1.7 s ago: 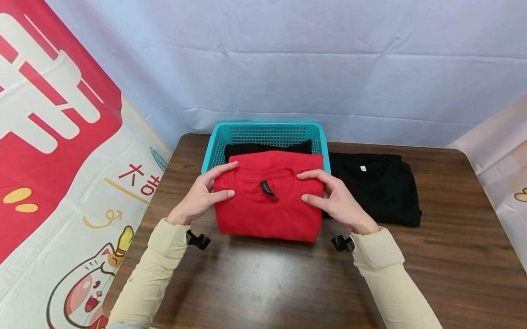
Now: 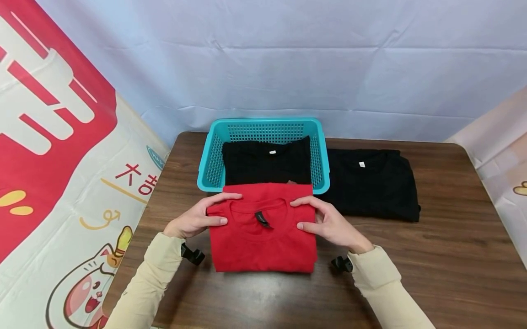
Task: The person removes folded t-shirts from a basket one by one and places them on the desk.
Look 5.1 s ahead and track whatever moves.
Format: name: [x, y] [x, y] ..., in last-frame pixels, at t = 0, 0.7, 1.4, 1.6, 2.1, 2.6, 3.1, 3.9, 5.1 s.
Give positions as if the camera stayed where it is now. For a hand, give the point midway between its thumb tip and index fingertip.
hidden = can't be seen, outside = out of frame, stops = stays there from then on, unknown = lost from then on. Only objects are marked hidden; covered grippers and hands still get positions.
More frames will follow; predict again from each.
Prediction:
folded red t-shirt: [263, 229] [263, 238] [262, 241] [262, 242] [263, 243] [263, 246] stops
left hand: [241, 209] [244, 219] [245, 220] [245, 221] [247, 223] stops
right hand: [301, 215] [300, 224] [296, 228] [295, 228] [295, 231] [294, 233] [294, 234] stops

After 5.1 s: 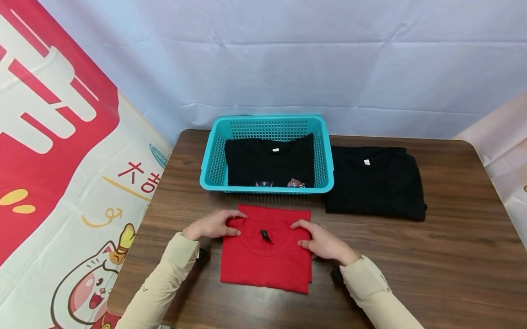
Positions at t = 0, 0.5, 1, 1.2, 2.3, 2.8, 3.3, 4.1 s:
left hand: [250, 225] [236, 216] [239, 186] [239, 166] [245, 164] [248, 162] [253, 167] [253, 163]
right hand: [300, 237] [313, 226] [306, 197] [303, 179] [302, 164] [305, 161] [301, 163] [296, 162]

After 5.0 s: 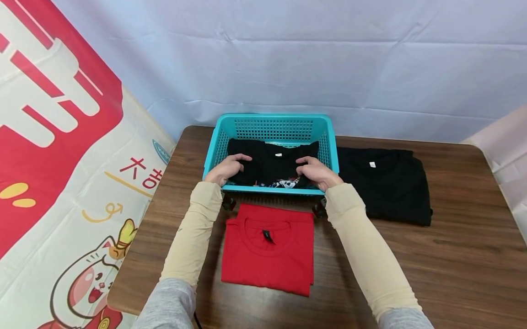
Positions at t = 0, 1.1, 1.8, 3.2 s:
right hand: [303, 166] [305, 164] [305, 159] [307, 156]

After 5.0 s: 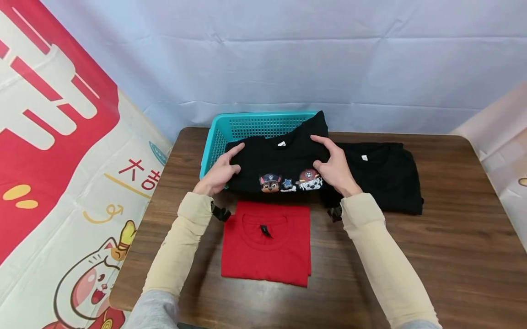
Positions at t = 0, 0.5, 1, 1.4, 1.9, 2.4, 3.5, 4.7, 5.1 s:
folded black t-shirt with cartoon dog print: [278, 163] [287, 169] [294, 175] [299, 184] [302, 191] [306, 193] [322, 200] [353, 213] [365, 221]
left hand: [249, 155] [258, 156] [267, 163] [269, 172] [271, 179] [276, 184] [289, 195] [315, 212] [325, 223]
right hand: [320, 149] [329, 153] [334, 161] [341, 169] [342, 180] [347, 184] [365, 190] [402, 205] [414, 211]

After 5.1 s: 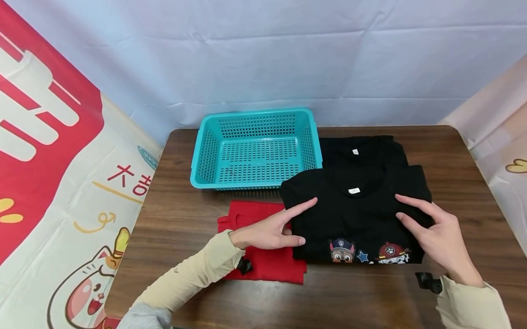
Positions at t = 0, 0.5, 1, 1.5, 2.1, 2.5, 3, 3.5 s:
folded black t-shirt with cartoon dog print: [356, 217] [368, 227] [374, 236] [377, 242] [378, 252] [379, 254] stops
left hand: [317, 221] [332, 240] [339, 248] [345, 249] [347, 249] [347, 250] [344, 250] [343, 248]
right hand: [404, 205] [413, 216] [418, 222] [419, 228] [419, 235] [421, 240] [424, 245] [425, 245]

